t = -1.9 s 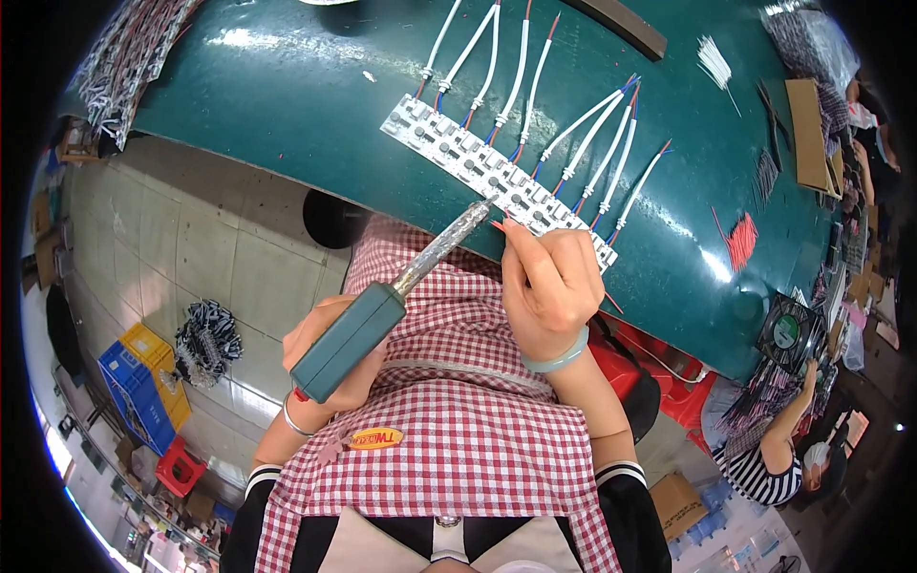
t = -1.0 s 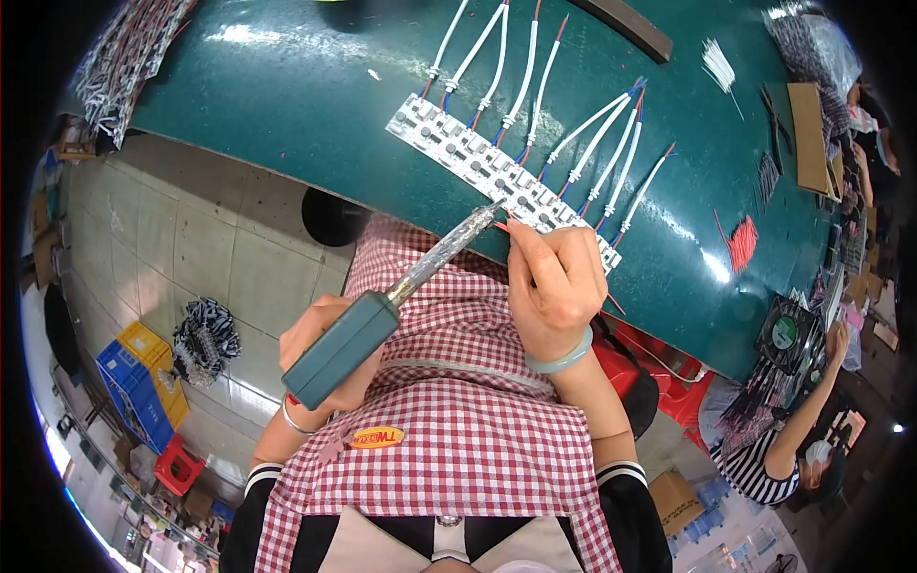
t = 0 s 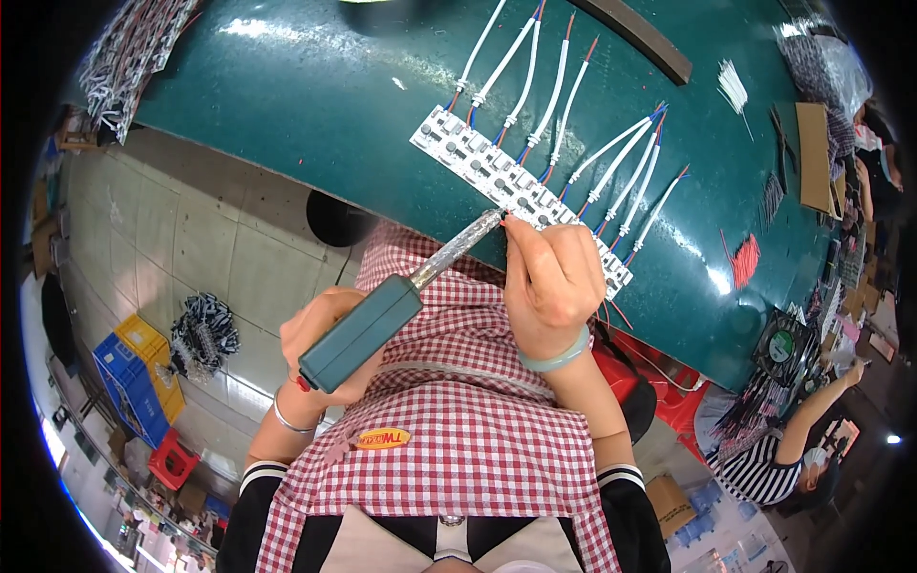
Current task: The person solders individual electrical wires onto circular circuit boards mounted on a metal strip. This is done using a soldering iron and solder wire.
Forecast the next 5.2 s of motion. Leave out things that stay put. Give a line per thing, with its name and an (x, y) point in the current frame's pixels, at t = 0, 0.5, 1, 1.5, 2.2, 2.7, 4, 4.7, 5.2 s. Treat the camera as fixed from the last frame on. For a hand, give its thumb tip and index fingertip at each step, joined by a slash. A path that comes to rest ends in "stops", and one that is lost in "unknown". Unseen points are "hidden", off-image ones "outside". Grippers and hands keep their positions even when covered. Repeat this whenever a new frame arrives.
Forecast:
green soldering gun: (377, 319) (360, 321) (341, 315) (351, 308) (364, 311) (342, 316) (332, 310) (329, 293) (346, 294)
bunch of short red wires: (506, 221) (507, 220) (493, 214) (490, 202) (491, 203) (488, 201) (471, 181) (458, 169) (460, 170)
left hand: (381, 324)/(374, 305) (363, 321)/(352, 302) (347, 326)/(344, 297) (350, 321)/(346, 295) (361, 315)/(353, 297) (351, 321)/(336, 294) (341, 314)/(332, 291) (334, 311)/(329, 288) (346, 308)/(337, 284)
right hand: (517, 235)/(518, 220) (518, 236)/(518, 219) (510, 235)/(511, 216) (507, 221)/(501, 210) (503, 222)/(501, 209) (504, 221)/(503, 210) (491, 201)/(488, 192) (476, 186)/(471, 176) (478, 188)/(473, 178)

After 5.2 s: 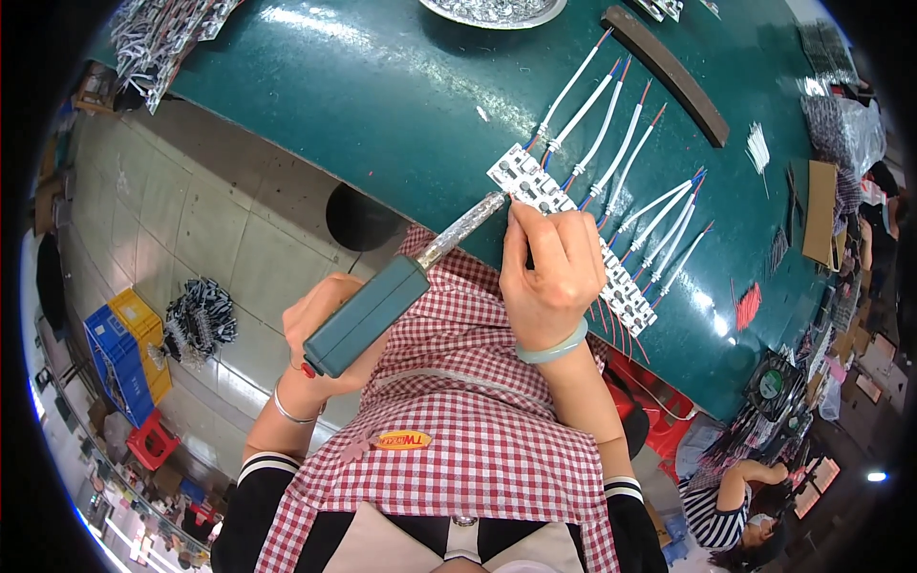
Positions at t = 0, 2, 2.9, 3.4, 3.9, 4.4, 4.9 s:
green soldering gun: (383, 302) (281, 110) (283, 192) (302, 225) (326, 227) (399, 269) (467, 360)
white circuit board strip with cables: (576, 233) (572, 248) (540, 224) stops
bunch of short red wires: (513, 201) hidden (475, 196) stops
bunch of short black wires: (779, 246) (779, 246) (779, 246) (773, 230) (785, 249) (705, 308) (617, 334)
left hand: (380, 316)/(375, 292) (343, 158)/(323, 103) (334, 247)/(321, 184) (356, 275)/(347, 213) (376, 283)/(363, 214) (440, 334)/(428, 256) (468, 379)/(474, 361)
right hand: (521, 217)/(522, 209) (490, 222)/(503, 210) (768, 236)/(768, 234) (766, 235)/(768, 232) (781, 245)/(781, 238) (690, 303)/(690, 298) (605, 327)/(613, 323)

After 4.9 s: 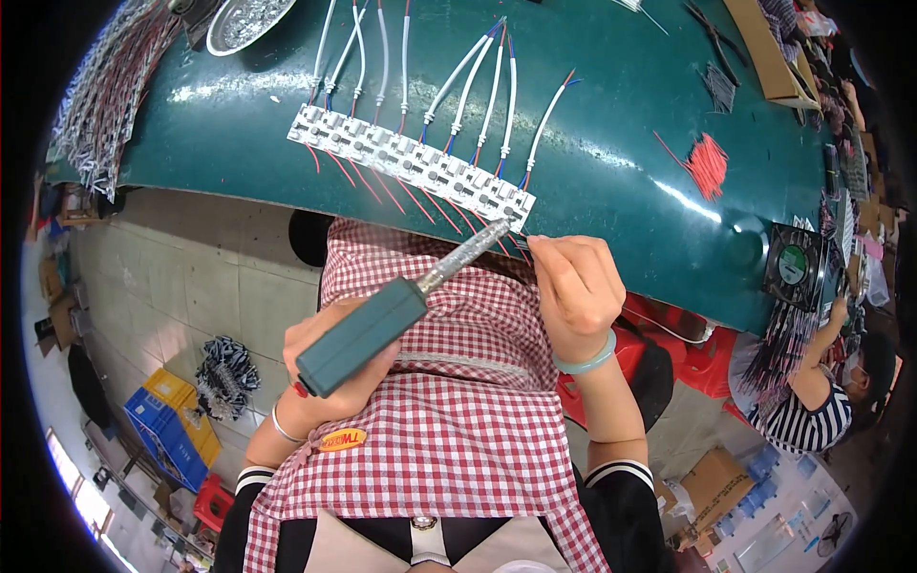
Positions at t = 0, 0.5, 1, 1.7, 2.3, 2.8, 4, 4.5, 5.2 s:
green soldering gun: (380, 322) (400, 324) (378, 332) (397, 325) (321, 275) (379, 314) (392, 325) stops
bunch of short black wires: (523, 242) (522, 243) (522, 243) (522, 245) (525, 242) (526, 242) (524, 238) (531, 238) (552, 235)
left hand: (390, 343)/(385, 321) (402, 340)/(397, 314) (394, 340)/(385, 323) (396, 334)/(391, 319) (325, 334)/(350, 281) (387, 353)/(383, 332) (394, 347)/(393, 318) (391, 340)/(392, 321) (390, 342)/(393, 327)
right hand: (543, 251)/(540, 239) (539, 257)/(540, 243) (537, 259)/(540, 243) (538, 256)/(539, 242) (542, 256)/(542, 239) (544, 257)/(543, 239) (539, 255)/(537, 236) (547, 248)/(551, 239) (558, 245)/(562, 234)

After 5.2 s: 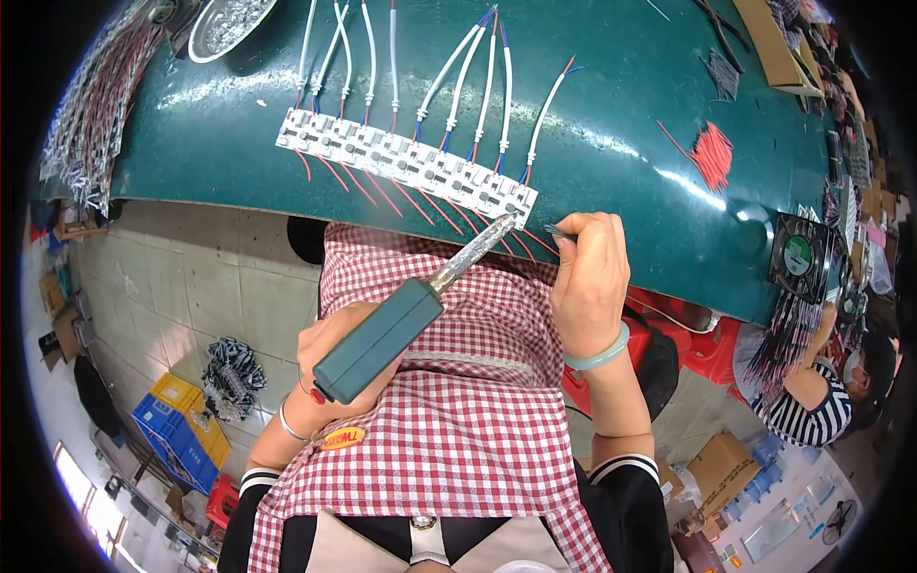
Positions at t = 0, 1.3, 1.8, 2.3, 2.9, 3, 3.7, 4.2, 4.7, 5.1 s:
green soldering gun: (394, 325) (398, 327) (369, 321) (116, 162) (296, 288) (323, 301) (361, 305) (364, 303) (366, 298) (356, 300)
bunch of short black wires: (556, 232) (531, 243) (525, 238) (529, 234) (492, 229) stops
left hand: (395, 345)/(397, 331) (396, 348)/(397, 330) (384, 349)/(378, 326) (162, 149)/(154, 143) (319, 340)/(301, 276) (338, 343)/(328, 295) (360, 333)/(358, 306) (355, 334)/(358, 302) (360, 323)/(358, 294) (348, 331)/(350, 305)
right hand: (562, 240)/(567, 230) (549, 255)/(548, 234) (546, 252)/(540, 231) (547, 247)/(541, 234) (507, 239)/(500, 227) (511, 243)/(507, 227) stops

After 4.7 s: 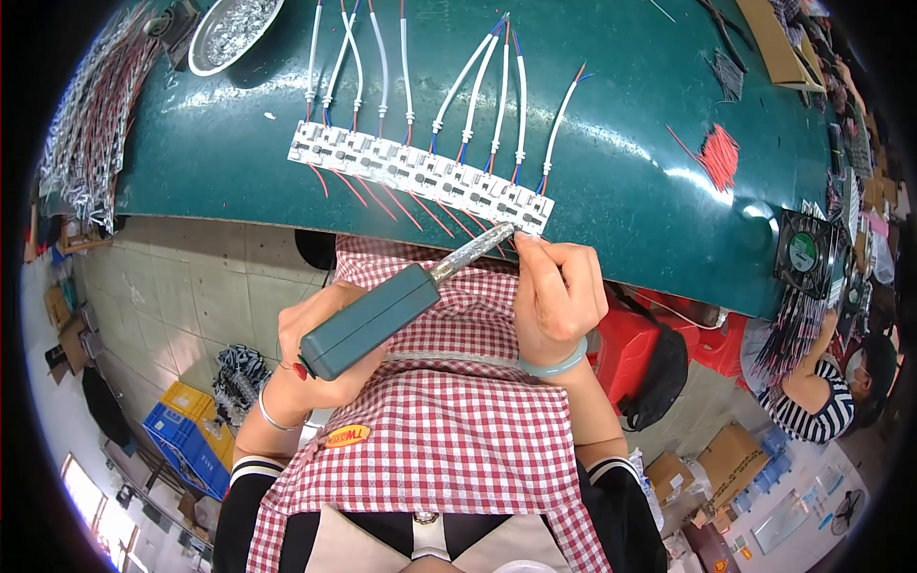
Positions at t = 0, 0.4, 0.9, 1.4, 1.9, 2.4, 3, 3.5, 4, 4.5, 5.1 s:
green soldering gun: (387, 309) (377, 312) (342, 312) (364, 314) (371, 314) (350, 318) (351, 313) (355, 311) (357, 306) (331, 310) (332, 306)
bunch of short black wires: (514, 242) (515, 241) (532, 275) (494, 235) (494, 234) (497, 234) (480, 225) (479, 227) (482, 225) (486, 224) (465, 219)
left hand: (382, 334)/(379, 306) (370, 342)/(372, 317) (356, 340)/(347, 311) (362, 335)/(357, 309) (365, 336)/(361, 305) (354, 343)/(353, 318) (354, 337)/(346, 309) (352, 331)/(345, 303) (353, 326)/(345, 303) (344, 338)/(333, 307) (336, 332)/(326, 301)
right hand: (527, 254)/(527, 235) (529, 252)/(526, 235) (546, 288)/(548, 272) (506, 242)/(506, 229) (506, 242)/(504, 227) (507, 242)/(508, 227) (494, 233)/(489, 222) (492, 237)/(489, 222) unknown

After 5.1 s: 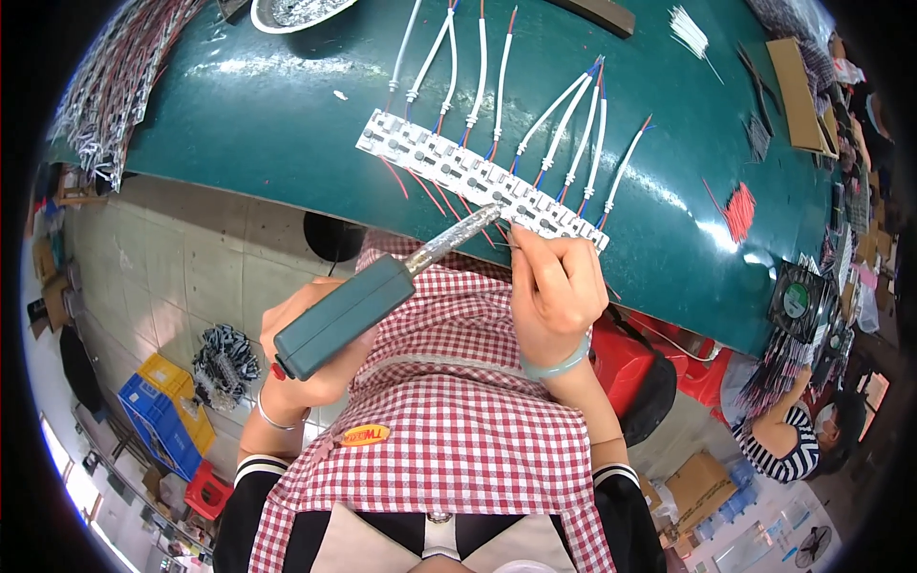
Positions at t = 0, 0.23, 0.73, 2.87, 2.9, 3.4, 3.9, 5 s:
green soldering gun: (362, 304) (370, 305) (379, 307) (337, 309) (335, 308) (334, 305) (361, 321) (361, 322)
white circuit board strip with cables: (483, 180) (483, 180) (483, 180) (493, 186) (493, 185) (501, 204) stops
bunch of short black wires: (510, 233) (506, 233) (506, 234) (499, 225) (501, 226) (507, 258) (491, 236) (487, 235)
left hand: (363, 331)/(358, 298) (367, 328)/(364, 298) (372, 324)/(367, 300) (351, 329)/(340, 299) (350, 328)/(339, 299) (343, 323)/(330, 294) (358, 335)/(349, 312) (352, 338)/(347, 318)
right hand: (518, 245)/(522, 232) (517, 242)/(521, 228) (519, 242)/(519, 226) (515, 240)/(511, 226) (516, 240)/(512, 228) (527, 266)/(521, 252) (505, 243)/(502, 231) (497, 241)/(500, 228)

